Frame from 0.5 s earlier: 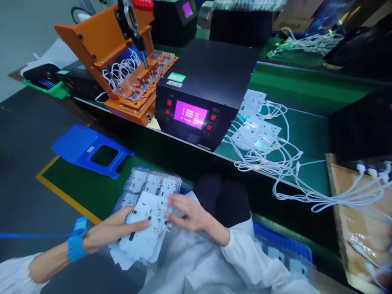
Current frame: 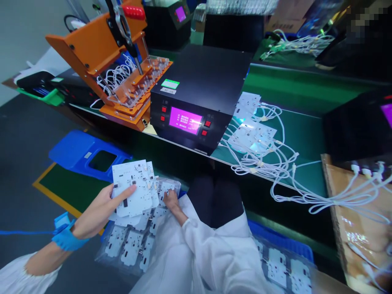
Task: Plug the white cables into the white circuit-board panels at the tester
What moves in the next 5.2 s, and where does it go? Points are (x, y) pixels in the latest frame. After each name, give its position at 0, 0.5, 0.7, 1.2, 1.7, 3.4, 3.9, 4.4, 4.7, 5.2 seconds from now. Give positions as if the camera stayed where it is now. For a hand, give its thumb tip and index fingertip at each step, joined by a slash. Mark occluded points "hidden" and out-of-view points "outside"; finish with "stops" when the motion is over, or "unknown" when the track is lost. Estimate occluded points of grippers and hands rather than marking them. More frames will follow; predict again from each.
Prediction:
stack of white circuit-board panels: (133, 191) (154, 183) (191, 191) (297, 205) (329, 193) hidden (321, 115) (325, 114) stops
white circuit-board panel: hidden hidden (230, 250) (362, 259) (352, 193) hidden hidden hidden (349, 104) (338, 124)
white cable: hidden hidden hidden hidden hidden (320, 188) (297, 178) (299, 180) (298, 174) (294, 169)
left hand: (138, 184)/(136, 178) (160, 182)/(157, 173) (202, 189)/(194, 180) (340, 209)/(296, 187) outside/(340, 174) unknown
right hand: (166, 193)/(166, 193) (179, 194)/(178, 197) (236, 223)/(231, 227) outside/(370, 233) (391, 192)/(346, 183) (304, 184)/(300, 179) (303, 177)/(294, 174) (314, 170)/(314, 170) (314, 163)/(306, 167) (304, 161)/(303, 166)

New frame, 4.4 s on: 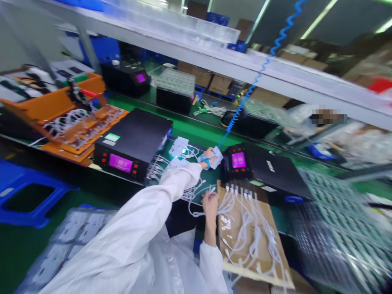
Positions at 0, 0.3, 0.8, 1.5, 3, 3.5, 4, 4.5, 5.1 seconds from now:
white circuit-board panel: hidden (215, 156) (203, 169) (200, 171) (202, 176) (199, 177) (203, 176) (206, 171) (206, 180)
white cable: (203, 199) (203, 196) (203, 192) (215, 195) (233, 195) (235, 196) (230, 196) stops
white cable: hidden hidden hidden hidden hidden hidden hidden (217, 205) (215, 191)
right hand: (208, 193)/(210, 192) (208, 188)/(206, 191) (205, 187)/(205, 190) (214, 190)/(216, 191) (214, 195)/(212, 192) (211, 197)/(209, 193) (207, 197)/(205, 195) (225, 197)/(220, 197) (217, 186)/(214, 183)

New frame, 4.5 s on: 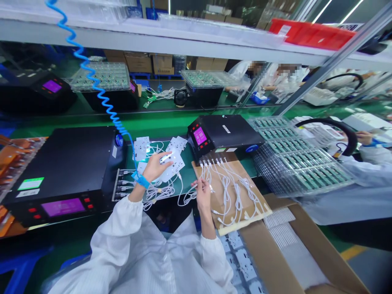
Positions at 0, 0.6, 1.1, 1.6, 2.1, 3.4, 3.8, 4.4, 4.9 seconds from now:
white circuit-board panel: (171, 164) (176, 171) (174, 172) (174, 173) (173, 175) (175, 171) (176, 167) (175, 168) (180, 169)
white circuit-board panel: hidden hidden hidden hidden hidden hidden (159, 153) (162, 161) (156, 160)
white cable: (195, 189) (187, 177) (185, 175) (183, 174) (183, 175) (186, 174) (186, 179) (185, 185) (185, 191)
left hand: (173, 162)/(172, 153) (180, 168)/(181, 161) (177, 169)/(180, 162) (177, 170)/(181, 164) (177, 171)/(181, 165) (181, 171)/(180, 160) (162, 152)/(161, 145) (161, 159)/(163, 153) (155, 156)/(152, 145)
right hand: (198, 177)/(196, 179) (186, 172)/(185, 170) (183, 170)/(181, 168) (181, 170)/(180, 168) (181, 170)/(179, 170) (185, 169)/(183, 168) (185, 163)/(184, 163) (180, 167)/(182, 163) (180, 191)/(185, 184)

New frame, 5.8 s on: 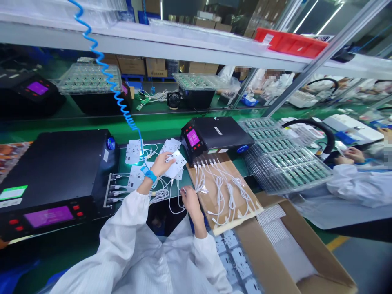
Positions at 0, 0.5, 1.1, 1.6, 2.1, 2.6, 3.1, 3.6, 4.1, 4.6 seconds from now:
white cable: (181, 194) (181, 191) (178, 184) (176, 183) (177, 183) (176, 183) (176, 183) (179, 189) stops
left hand: (175, 160)/(173, 154) (182, 155)/(182, 151) (164, 160)/(164, 155) (167, 164)/(166, 160) (166, 165)/(165, 161) (166, 166)/(165, 161) (168, 167)/(167, 162) (169, 168)/(168, 165) (171, 168)/(169, 165) (172, 168)/(172, 167)
right hand: (183, 191)/(180, 192) (184, 189)/(180, 188) (175, 181)/(176, 180) (175, 181)/(174, 180) (175, 181)/(174, 180) (175, 182)/(173, 181) (175, 182)/(173, 182) (195, 173)/(190, 171) (180, 172)/(178, 172) (179, 170)/(177, 170)

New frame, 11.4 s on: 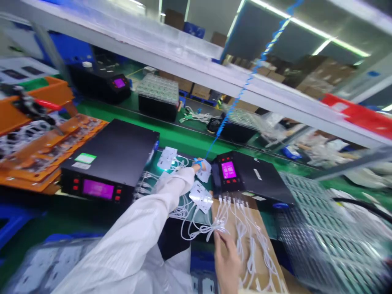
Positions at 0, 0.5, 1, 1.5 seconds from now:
stack of white circuit-board panels: hidden (205, 165) (195, 264) (187, 253)
right hand: (217, 238)/(217, 235) (209, 244)/(211, 239) (214, 250)/(199, 230) (240, 263)/(232, 254)

